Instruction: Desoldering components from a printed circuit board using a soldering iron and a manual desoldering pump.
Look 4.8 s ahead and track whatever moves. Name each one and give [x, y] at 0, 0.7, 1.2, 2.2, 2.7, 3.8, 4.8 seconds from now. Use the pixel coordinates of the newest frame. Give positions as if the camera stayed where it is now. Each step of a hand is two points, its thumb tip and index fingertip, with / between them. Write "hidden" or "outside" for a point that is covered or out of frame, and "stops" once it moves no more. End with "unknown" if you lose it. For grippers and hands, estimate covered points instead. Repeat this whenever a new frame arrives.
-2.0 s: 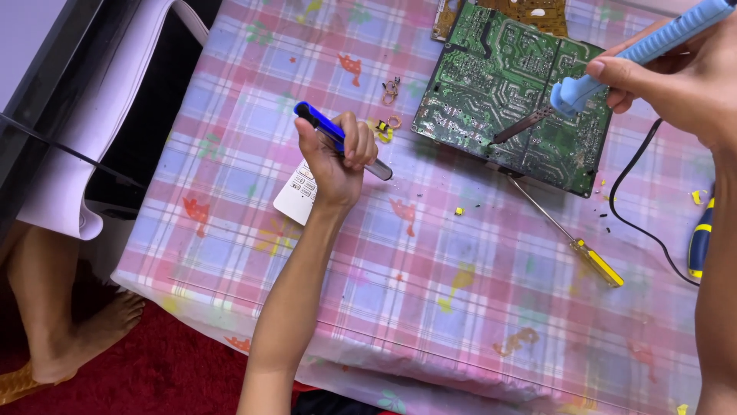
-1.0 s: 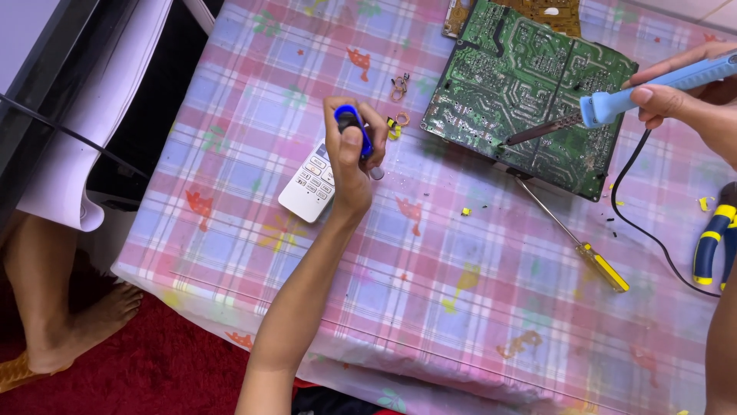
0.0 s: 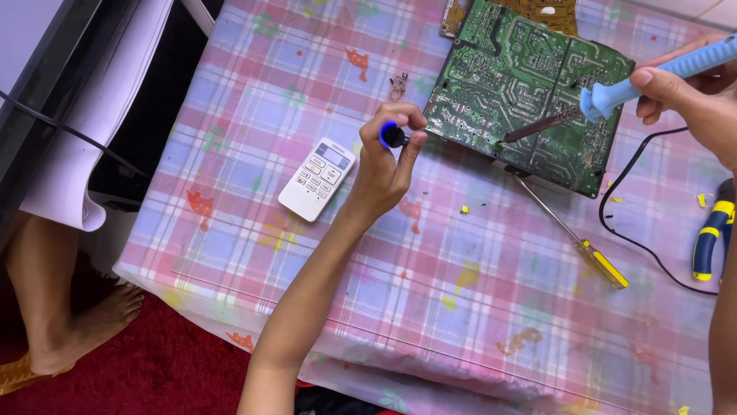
light blue soldering iron: [617, 93] [614, 162] [558, 232] [591, 220] [610, 198] [590, 134] [620, 165]
blue and grey desoldering pump: [394, 135] [394, 121] [402, 135] [435, 147] [434, 143] [415, 139] [419, 137]
left hand: [419, 134]/[403, 119] [421, 127]/[402, 89] [432, 146]/[399, 121] [455, 161]/[435, 137] [452, 157]/[430, 134] [438, 151]/[413, 129] [441, 148]/[419, 125]
right hand: [634, 69]/[639, 73] [628, 158]/[633, 150] [558, 252]/[569, 243] [605, 230]/[609, 224] [634, 200]/[637, 201] [601, 132]/[605, 129] [647, 155]/[655, 161]

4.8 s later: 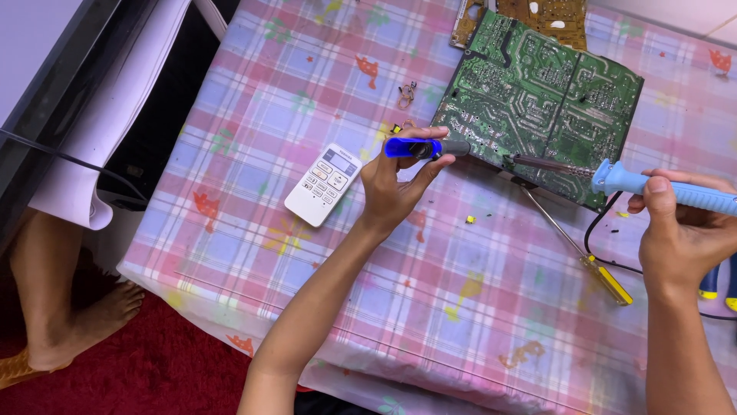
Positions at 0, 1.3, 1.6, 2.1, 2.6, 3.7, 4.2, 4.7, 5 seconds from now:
light blue soldering iron: [629, 181] [640, 174] [641, 170] [633, 126] [620, 108] [604, 107] [592, 131] [542, 241] [529, 252]
blue and grey desoldering pump: [428, 148] [428, 147] [428, 147] [424, 145] [422, 142] [423, 143] [424, 143] [412, 137] [413, 137]
left hand: [450, 159]/[429, 136] [451, 160]/[430, 135] [451, 158]/[430, 135] [447, 155]/[427, 132] [443, 152]/[419, 127] [445, 153]/[422, 127] [443, 154]/[422, 127] [433, 145]/[409, 120] [435, 146]/[411, 121]
right hand: [656, 172]/[664, 179] [668, 168]/[671, 172] [670, 160]/[676, 163] [651, 105]/[657, 104] [627, 92]/[633, 85] [600, 90]/[616, 87] [582, 123]/[596, 123] [531, 256]/[539, 247] [520, 268]/[525, 259]

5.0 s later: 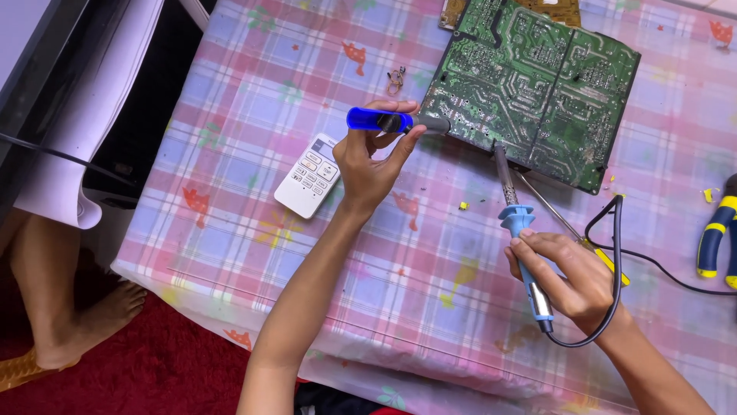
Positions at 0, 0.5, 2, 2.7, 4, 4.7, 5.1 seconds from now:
light blue soldering iron: [521, 235] [610, 190] hidden [601, 73] [601, 89] [564, 231] [569, 228]
blue and grey desoldering pump: [398, 122] [397, 121] [397, 121] [405, 126] [425, 143] [412, 134] [410, 133]
left hand: [421, 131]/[395, 105] [420, 128]/[393, 104] [419, 126]/[393, 107] [426, 133]/[405, 114] [447, 152]/[427, 132] [433, 138]/[409, 117] [433, 138]/[408, 117]
right hand: [512, 252]/[516, 242] [629, 182]/[634, 191] unknown

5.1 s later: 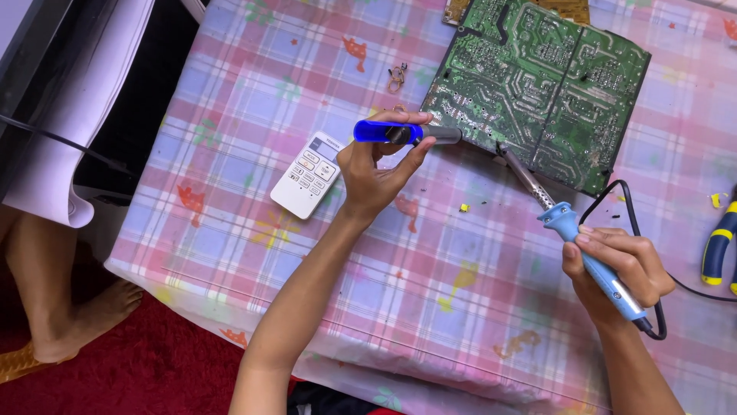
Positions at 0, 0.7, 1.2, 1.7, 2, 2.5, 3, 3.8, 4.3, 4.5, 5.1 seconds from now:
light blue soldering iron: [571, 233] [582, 228] [572, 230] [573, 232] [596, 218] [612, 209] [617, 204] [619, 211] [633, 183] [645, 144] [617, 107]
blue and grey desoldering pump: [409, 134] [408, 133] [406, 131] [409, 132] [410, 131] [410, 133] [411, 135] [435, 153] [433, 153] [433, 151] [420, 141]
left hand: [432, 139]/[407, 116] [431, 138]/[407, 116] [430, 138]/[404, 115] [430, 138]/[405, 115] [432, 139]/[407, 114] [432, 141]/[407, 116] [434, 142]/[409, 119] [461, 168]/[437, 138] [458, 165]/[436, 136] [457, 163]/[435, 135] [442, 149]/[421, 125]
right hand: [567, 245]/[583, 242] [584, 238]/[600, 233] [570, 239]/[587, 238] [569, 240]/[584, 240] [605, 222]/[617, 224] [632, 205]/[635, 218] [637, 200]/[640, 210] [641, 210]/[646, 216] [656, 173]/[665, 183] [661, 128]/[677, 144] [608, 110]/[624, 90]

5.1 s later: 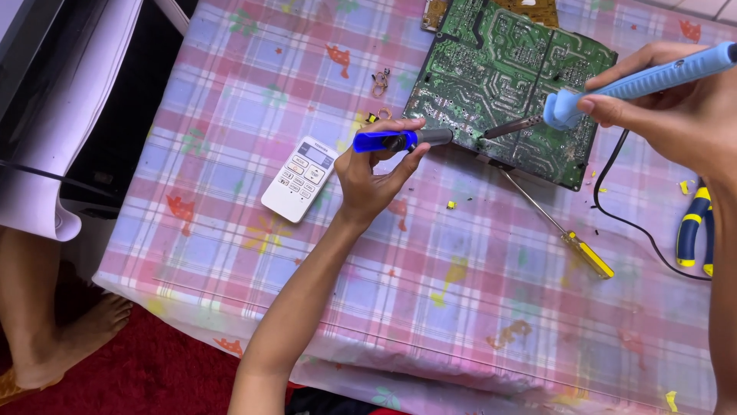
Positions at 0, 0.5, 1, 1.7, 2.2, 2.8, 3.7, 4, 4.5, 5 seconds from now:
light blue soldering iron: [585, 101] [578, 94] [572, 91] [579, 98] [576, 82] [569, 83] [565, 89] [565, 85] [576, 65] [564, 73]
blue and grey desoldering pump: [404, 139] [404, 140] [401, 139] [405, 141] [401, 138] [404, 142] [404, 144] [402, 143] [424, 165] [427, 161]
left hand: [426, 147]/[405, 124] [426, 146]/[402, 124] [424, 145]/[401, 124] [427, 147]/[404, 125] [424, 147]/[400, 124] [428, 149]/[405, 124] [429, 155]/[403, 129] [425, 154]/[400, 129] [445, 181]/[431, 152] [450, 177]/[430, 150]
right hand: [577, 104]/[591, 86] [568, 96]/[582, 76] [562, 90]/[582, 75] [566, 102]/[584, 85] [566, 83]/[583, 68] [558, 83]/[577, 67] [554, 91]/[571, 73] [556, 82]/[572, 70] [578, 65]/[577, 42] [553, 71]/[571, 54]

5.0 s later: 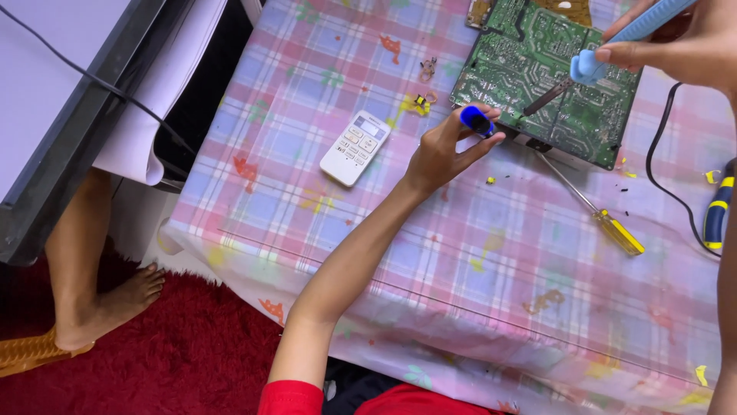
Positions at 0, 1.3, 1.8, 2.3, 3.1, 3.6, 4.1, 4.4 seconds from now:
light blue soldering iron: [605, 55] [632, 66] [611, 55] [638, 77] [646, 119] [682, 113] [699, 107] [661, 113]
blue and grey desoldering pump: [481, 124] [481, 116] [481, 114] [479, 116] [489, 112] [513, 101] [572, 51] [453, 74]
left hand: [501, 141]/[486, 114] [496, 131]/[478, 102] [496, 131]/[479, 102] [496, 131]/[480, 103] [501, 130]/[487, 102] [517, 120]/[517, 89] [566, 84]/[567, 40] [468, 80]/[454, 62]
right hand: [595, 53]/[611, 39] [620, 62]/[633, 53] [598, 55]/[613, 43] [635, 65]/[647, 62] [657, 108]/[657, 117] [698, 102]/[707, 106] [720, 100]/[726, 99] [675, 101]/[681, 109]

